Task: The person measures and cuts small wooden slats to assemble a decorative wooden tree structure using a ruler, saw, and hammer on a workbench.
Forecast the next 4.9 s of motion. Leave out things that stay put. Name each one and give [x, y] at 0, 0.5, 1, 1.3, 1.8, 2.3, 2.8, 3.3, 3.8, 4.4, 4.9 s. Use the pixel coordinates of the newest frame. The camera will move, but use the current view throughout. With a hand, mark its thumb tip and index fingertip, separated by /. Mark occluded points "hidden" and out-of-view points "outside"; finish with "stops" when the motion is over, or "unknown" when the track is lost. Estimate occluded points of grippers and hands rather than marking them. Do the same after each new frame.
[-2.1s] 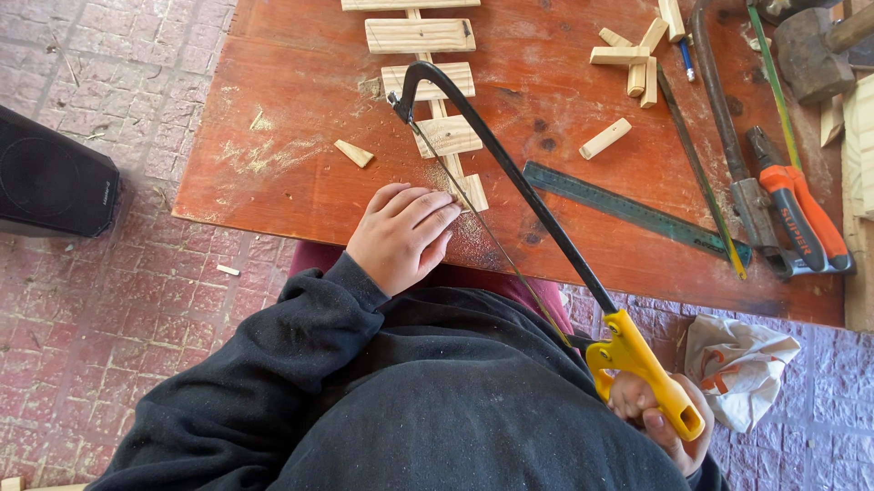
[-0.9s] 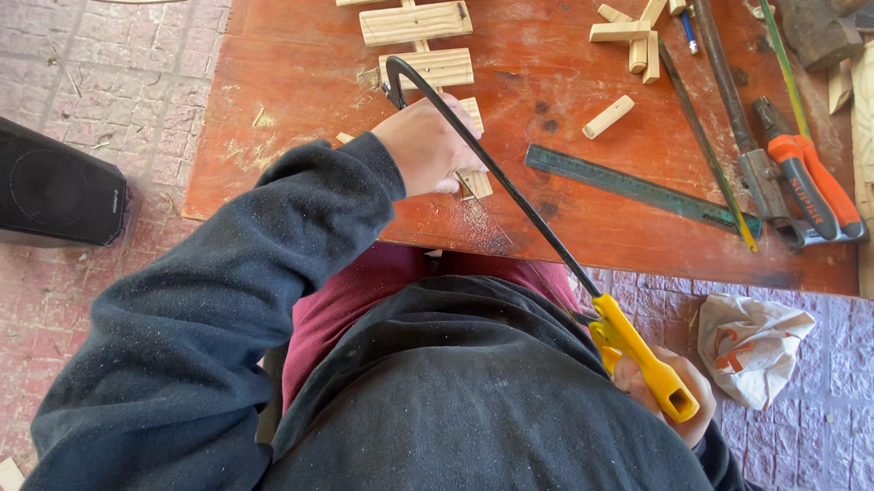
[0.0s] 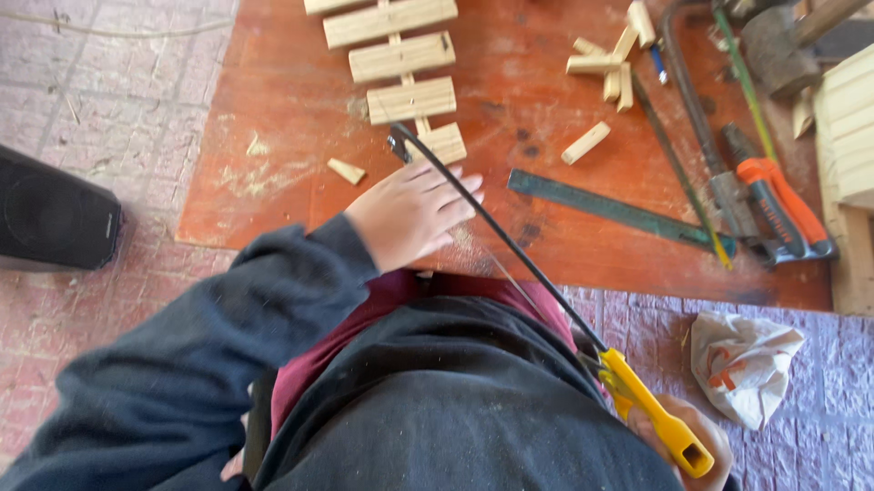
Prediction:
hacksaw with yellow handle: [595, 341] [581, 268] [581, 267] [581, 268] [575, 272] [546, 254] [540, 241] [549, 252] [551, 254] [526, 208] [471, 121]
left hand: [453, 225]/[476, 196] [398, 187]/[382, 155] [422, 182]/[398, 140] [420, 175]/[407, 137] [418, 174]/[398, 142] [423, 179]/[397, 146] [429, 174]/[397, 141] [426, 172]/[397, 143] [425, 171]/[397, 143] [430, 170]/[400, 142] [428, 175]/[401, 136]
right hand: [637, 412]/[646, 414] [619, 379]/[617, 379] [615, 368]/[613, 371] [613, 368]/[612, 368] [606, 390]/[610, 395] [578, 368]/[578, 370] [568, 353]/[565, 358] [578, 364]/[575, 373] [581, 370]/[580, 377] [544, 325]/[541, 336] [490, 237]/[490, 237]

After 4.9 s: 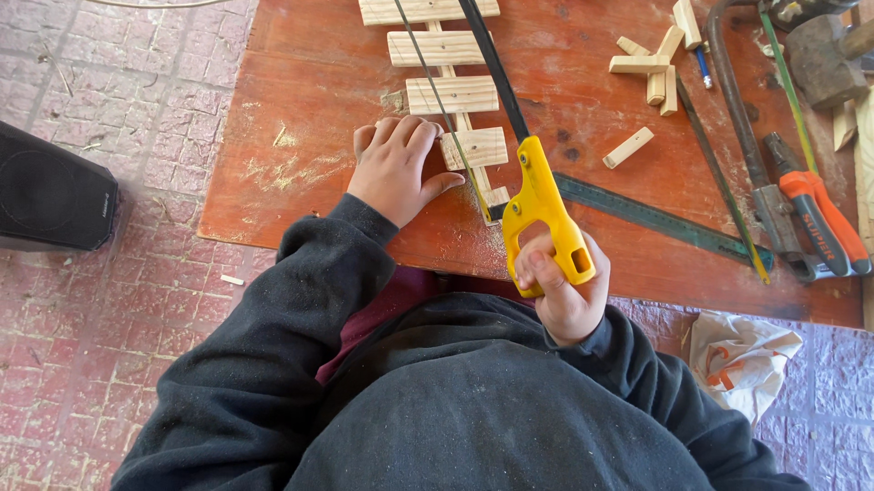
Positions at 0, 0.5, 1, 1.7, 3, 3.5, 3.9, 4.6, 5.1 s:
hacksaw with yellow handle: [522, 131] [511, 118] [584, 129] [610, 156] [600, 171] [579, 169] [561, 176] [575, 177] [547, 180]
left hand: [461, 180]/[435, 138] [461, 176]/[437, 138] [469, 192]/[446, 142] [512, 232]/[503, 191] [496, 233]/[475, 198] [503, 225]/[472, 204] [493, 233]/[471, 202] [485, 239]/[473, 197] [458, 187]/[423, 144]
right hand: [534, 255]/[534, 254] [526, 242]/[526, 232] [583, 264]/[581, 267] [610, 285]/[608, 280] [613, 297]/[608, 289] [595, 285]/[588, 290] [584, 295]/[580, 291] [591, 299]/[588, 296] [578, 306]/[580, 314]

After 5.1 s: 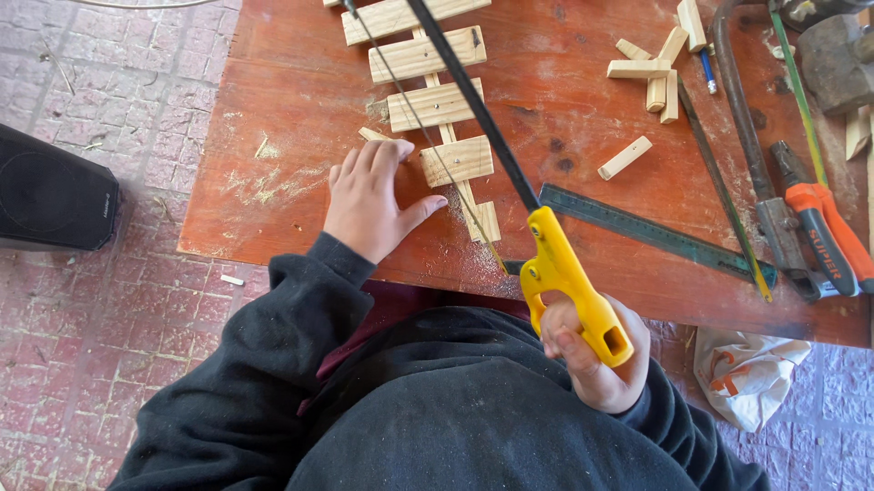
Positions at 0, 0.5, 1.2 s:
hacksaw with yellow handle: [530, 199] [508, 180] [505, 164]
left hand: [444, 199]/[408, 155] [434, 192]/[418, 152] [427, 160]/[433, 169]
right hand: [561, 335]/[563, 342] [542, 315]/[539, 305] [531, 296]/[526, 286]

